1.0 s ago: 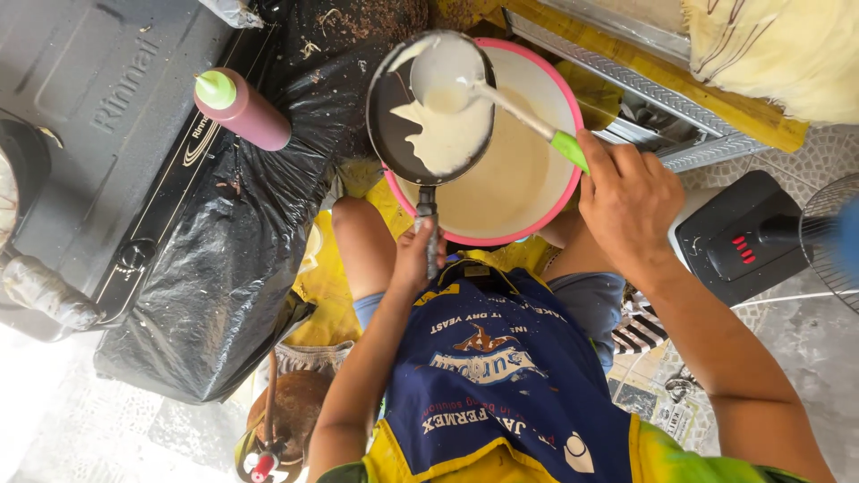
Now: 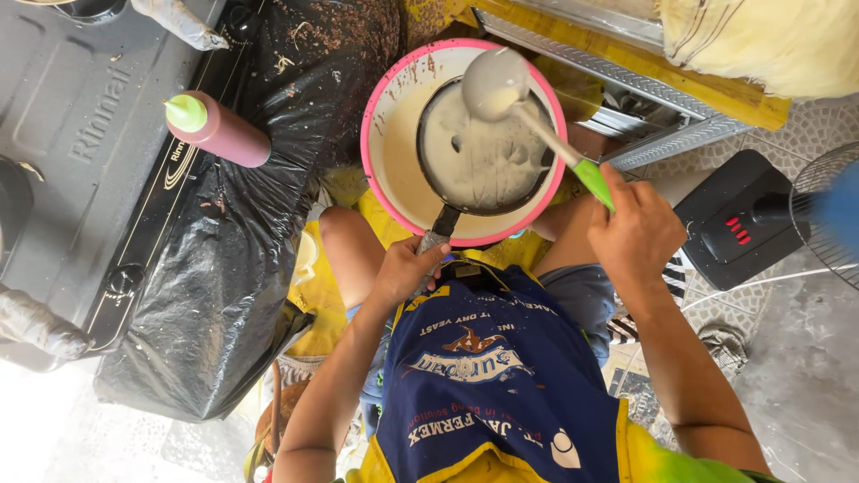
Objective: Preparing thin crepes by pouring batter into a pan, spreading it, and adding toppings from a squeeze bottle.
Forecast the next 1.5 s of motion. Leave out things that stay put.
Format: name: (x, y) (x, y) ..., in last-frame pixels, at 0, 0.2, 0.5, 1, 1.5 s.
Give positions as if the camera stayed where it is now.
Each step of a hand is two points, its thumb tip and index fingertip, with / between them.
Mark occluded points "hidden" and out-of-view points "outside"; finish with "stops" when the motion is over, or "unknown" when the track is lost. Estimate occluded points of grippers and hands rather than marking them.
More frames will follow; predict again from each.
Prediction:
small black frying pan: (485, 148) (493, 143) (486, 142) (482, 152) (461, 162)
metal ladle with green handle: (533, 123) (507, 153) (527, 116) (524, 201) (506, 219)
left hand: (448, 245)/(441, 260) (452, 245)/(446, 259) (446, 245)/(439, 259) (400, 240)/(383, 230) (403, 244)/(399, 241)
right hand: (604, 195)/(605, 169) (586, 205)/(583, 185) (589, 182)/(598, 157) (565, 228)/(555, 212) (531, 236)/(526, 227)

